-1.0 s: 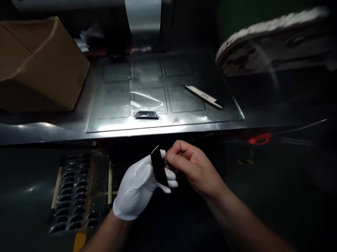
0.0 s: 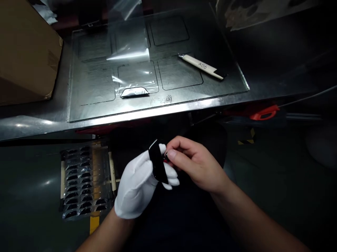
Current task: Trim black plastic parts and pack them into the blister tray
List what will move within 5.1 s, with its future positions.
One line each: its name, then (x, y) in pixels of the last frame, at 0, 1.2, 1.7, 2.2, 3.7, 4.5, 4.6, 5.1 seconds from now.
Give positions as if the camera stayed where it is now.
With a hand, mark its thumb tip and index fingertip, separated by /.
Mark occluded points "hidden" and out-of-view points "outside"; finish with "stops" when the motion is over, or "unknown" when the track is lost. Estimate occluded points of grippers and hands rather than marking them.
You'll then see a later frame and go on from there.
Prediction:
black plastic part: (158, 162) (145, 164) (127, 162) (105, 159) (132, 167) (141, 169) (142, 169) (146, 174)
white craft knife marked A06: (202, 67) (202, 67) (202, 67) (219, 61) (153, 171) (151, 147) (152, 147) (159, 145)
left hand: (151, 159)/(163, 147) (155, 172)/(156, 159) unknown
right hand: (166, 152)/(167, 158) (153, 170)/(155, 168) outside (206, 55)/(200, 54) (164, 178)/(143, 167) (163, 152)/(145, 139) (161, 152)/(146, 138) (170, 145)/(155, 136)

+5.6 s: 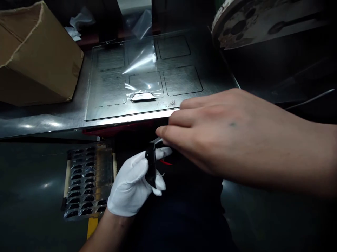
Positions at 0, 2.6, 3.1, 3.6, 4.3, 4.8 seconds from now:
black plastic part: (151, 165) (159, 148) (160, 147) (161, 147) (144, 144) (131, 142)
white craft knife marked A06: (159, 140) (221, 79) stops
red air blow gun: hidden hidden (200, 147) (229, 159) (268, 119) (268, 119)
left hand: (148, 157)/(162, 158) (164, 141)/(164, 141) unknown

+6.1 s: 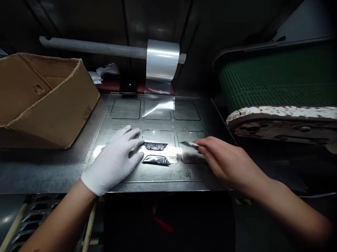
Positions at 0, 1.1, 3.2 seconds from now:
black plastic part: (156, 160) (159, 164) outside
white craft knife marked A06: (196, 146) (213, 145) (215, 145)
left hand: (144, 152)/(146, 144) (157, 163)/(161, 165) (59, 223)/(61, 213)
right hand: (202, 152)/(194, 144) (226, 155)/(220, 142) (160, 224)/(156, 221)

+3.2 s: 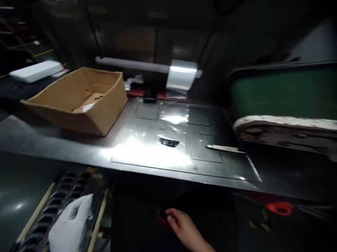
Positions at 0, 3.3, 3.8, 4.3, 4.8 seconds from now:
black plastic part: hidden (72, 208) (155, 228) (195, 234) (186, 235)
small black plastic sprue: hidden (77, 204) (167, 227) (209, 232) (199, 233)
left hand: (99, 186)/(98, 182) (73, 203)/(89, 193) (149, 224)/(164, 207) (192, 227)/(198, 213) (180, 228)/(190, 212)
right hand: (169, 215)/(165, 214) (76, 205)/(81, 202) (169, 228)/(164, 221) (212, 235)/(206, 226) (202, 231)/(195, 223)

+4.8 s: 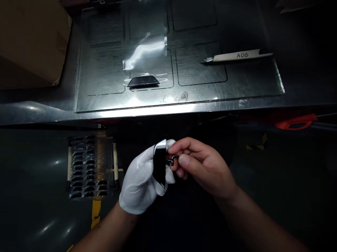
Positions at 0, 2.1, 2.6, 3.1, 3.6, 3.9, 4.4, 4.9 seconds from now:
black plastic part: (160, 164) hidden hidden hidden (147, 175) (149, 175) (141, 173) (130, 176)
white craft knife marked A06: (238, 55) (238, 55) (238, 55) (246, 58) (157, 157) (159, 160) (156, 172) (171, 146)

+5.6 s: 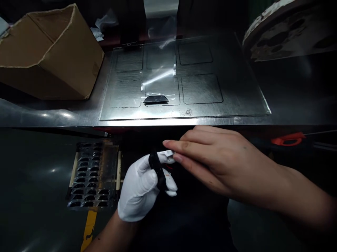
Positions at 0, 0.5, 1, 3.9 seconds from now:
black plastic part: (157, 170) (163, 169) (157, 166) (168, 152)
white craft knife marked A06: (170, 154) (168, 151) (175, 150) (246, 92)
red air blow gun: (288, 139) (288, 139) (288, 139) (220, 178)
left hand: (155, 168)/(170, 156) (167, 168)/(173, 159) (155, 161)/(164, 152) (168, 142)/(168, 143)
right hand: (181, 157)/(165, 144) (174, 154)/(168, 146) (183, 155)/(177, 152) (217, 182)/(214, 180)

